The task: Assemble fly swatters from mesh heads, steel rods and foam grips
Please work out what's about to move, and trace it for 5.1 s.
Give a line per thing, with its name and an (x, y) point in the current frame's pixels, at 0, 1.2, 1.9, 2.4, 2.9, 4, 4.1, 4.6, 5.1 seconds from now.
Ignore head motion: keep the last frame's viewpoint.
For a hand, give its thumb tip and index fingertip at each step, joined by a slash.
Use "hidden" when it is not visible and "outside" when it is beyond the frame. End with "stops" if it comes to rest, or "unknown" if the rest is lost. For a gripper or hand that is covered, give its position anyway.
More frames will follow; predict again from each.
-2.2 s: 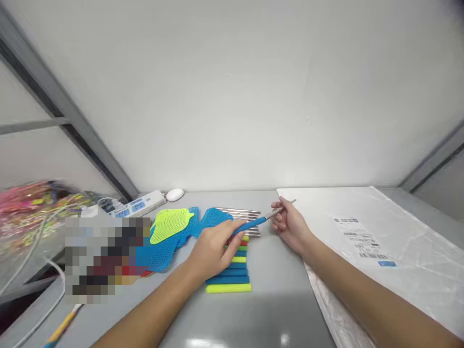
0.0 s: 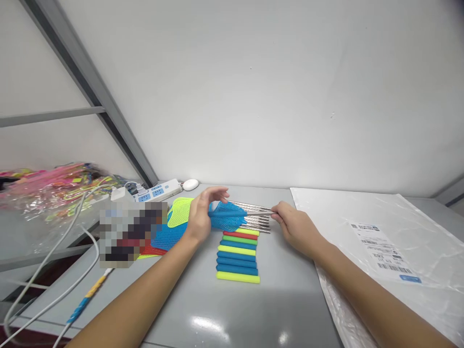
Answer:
blue foam grip: (226, 215) (233, 233) (236, 235) (254, 216) (255, 220) (238, 215) (237, 214) (237, 225) (237, 220)
telescopic steel rod: (257, 214) (255, 232) hidden hidden hidden (260, 219) (260, 221) (265, 222) (259, 220)
left hand: (205, 191)/(227, 191) (197, 187)/(229, 204) (197, 189)/(231, 205) (235, 214)/(237, 218) (239, 221)/(235, 233) (218, 208)/(222, 221) (217, 205)/(222, 215) (222, 201)/(244, 223) (250, 228)/(238, 226)
right hand: (276, 214)/(274, 220) (268, 230)/(266, 240) (255, 234)/(262, 243) (273, 218)/(269, 220) (270, 222)/(268, 224) (271, 218)/(275, 228) (268, 222)/(271, 230) stops

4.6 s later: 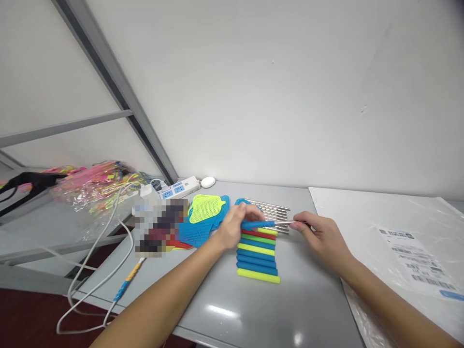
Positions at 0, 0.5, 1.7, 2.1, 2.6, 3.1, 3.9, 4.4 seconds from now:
blue foam grip: (257, 224) (256, 218) hidden hidden hidden hidden (227, 185) hidden
telescopic steel rod: (286, 223) (279, 220) (249, 215) (248, 215) (254, 200) (271, 224) (236, 153) (274, 235)
blue mesh swatter head: (243, 206) hidden (248, 213) (247, 211) (263, 197) (286, 233) (306, 216) (337, 252)
left hand: (244, 201)/(264, 223) (270, 228)/(257, 225) (235, 224)/(238, 224) (230, 221)/(237, 222) (244, 200)/(249, 195) (269, 225)/(274, 220) (235, 145)/(247, 168) (270, 239)/(270, 243)
right hand: (293, 222)/(294, 230) (289, 221)/(290, 228) (293, 215)/(304, 200) unknown

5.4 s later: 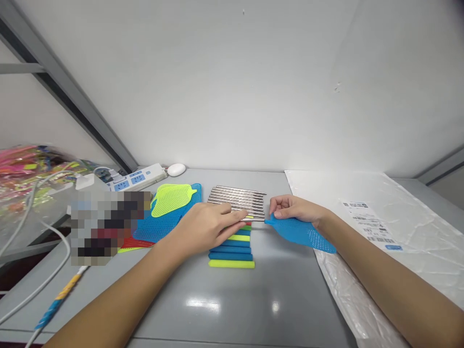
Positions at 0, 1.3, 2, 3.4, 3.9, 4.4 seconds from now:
telescopic steel rod: (250, 219) (252, 224) (251, 224) (238, 205) stops
blue mesh swatter head: (302, 233) (301, 235) (299, 236) (283, 207) (273, 206) (278, 203)
left hand: (240, 226)/(247, 215) (240, 230)/(247, 219) (240, 230)/(246, 220) (229, 209)/(232, 200) (234, 213)/(230, 208) (236, 211)/(232, 206)
right hand: (274, 217)/(272, 215) (272, 219)/(275, 218) (271, 219)/(274, 217) (280, 182)/(267, 193) (270, 209)/(261, 199) (271, 207)/(263, 199)

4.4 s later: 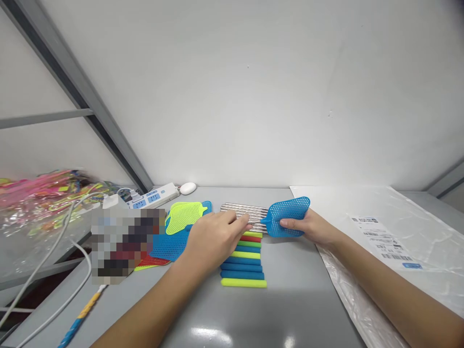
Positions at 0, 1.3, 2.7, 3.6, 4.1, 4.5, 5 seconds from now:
blue foam grip: hidden hidden hidden (282, 227) (284, 235) (288, 256) (303, 273)
telescopic steel rod: (252, 221) (256, 221) (249, 214) (267, 212) (262, 218) (265, 227) (272, 235)
blue mesh swatter head: (287, 217) (291, 216) (290, 202) (234, 176) (221, 187) (230, 186) (239, 195)
left hand: (248, 227)/(243, 222) (245, 228)/(243, 221) (245, 221)/(245, 212) (259, 199)/(265, 205) (249, 207)/(260, 208) (256, 212)/(266, 211) (262, 215)/(272, 218)
right hand: (281, 222)/(273, 214) (286, 219)/(280, 210) (328, 189)/(280, 202) (270, 226)/(267, 238) (269, 233)/(267, 230) (269, 229)/(269, 248) (266, 223)/(272, 247)

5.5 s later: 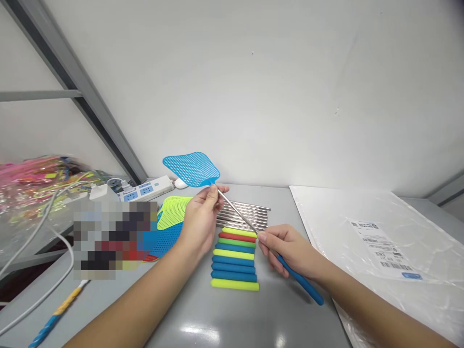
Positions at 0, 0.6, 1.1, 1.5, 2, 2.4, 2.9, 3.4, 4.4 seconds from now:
blue foam grip: (301, 280) (307, 292) (310, 296) (310, 304) (309, 292) (307, 294) (323, 289) (323, 296) (308, 257)
telescopic steel rod: (246, 220) (250, 221) (237, 223) (226, 217) (222, 208) (221, 213) (238, 174) (237, 194) (183, 201)
blue mesh swatter head: (192, 169) (200, 163) (164, 158) (140, 141) (123, 125) (109, 119) (123, 41) (113, 74) outside
left hand: (220, 186)/(226, 190) (256, 214)/(267, 228) (218, 191)/(227, 208) (226, 207)/(245, 224) (222, 200)/(236, 221) (204, 185)/(216, 209) (218, 140)/(234, 169) (252, 200)/(264, 218) (222, 216)/(232, 222)
right hand: (258, 232)/(268, 257) (261, 234)/(267, 263) (256, 240)/(268, 264) (256, 246)/(271, 274) (255, 241)/(268, 266) (252, 244)/(268, 266) (275, 221)/(284, 247) (273, 230)/(283, 261) (284, 251)/(300, 261)

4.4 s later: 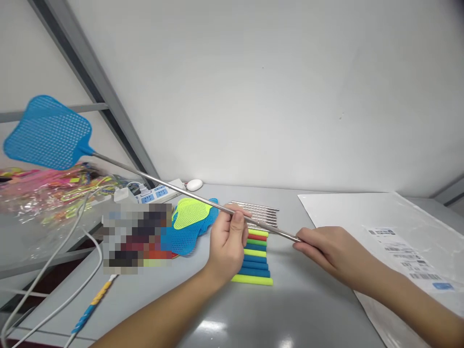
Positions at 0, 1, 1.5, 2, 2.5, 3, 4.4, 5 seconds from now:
blue foam grip: (319, 251) (452, 254) (451, 278) (378, 214) (363, 210) (392, 233) (394, 222) (399, 217)
telescopic steel rod: (203, 200) (236, 200) (234, 207) (221, 200) (212, 202) (231, 213) (281, 206) (293, 208)
blue mesh swatter head: (49, 133) (55, 155) (70, 155) (38, 181) (65, 192) (104, 195) (123, 191) (158, 200)
left hand: (240, 213)/(249, 219) (217, 190)/(229, 197) (230, 201)/(240, 206) (219, 196)/(229, 200) (230, 199)/(236, 202) (261, 216)/(264, 213) (233, 196)/(249, 200) (218, 195)/(235, 201)
right hand: (296, 246)/(311, 255) (389, 258)/(386, 243) (403, 250)/(392, 235) (368, 206)/(365, 203) (349, 213)/(353, 208) (315, 224)/(316, 228) (319, 213)/(311, 209) (316, 214)/(310, 213)

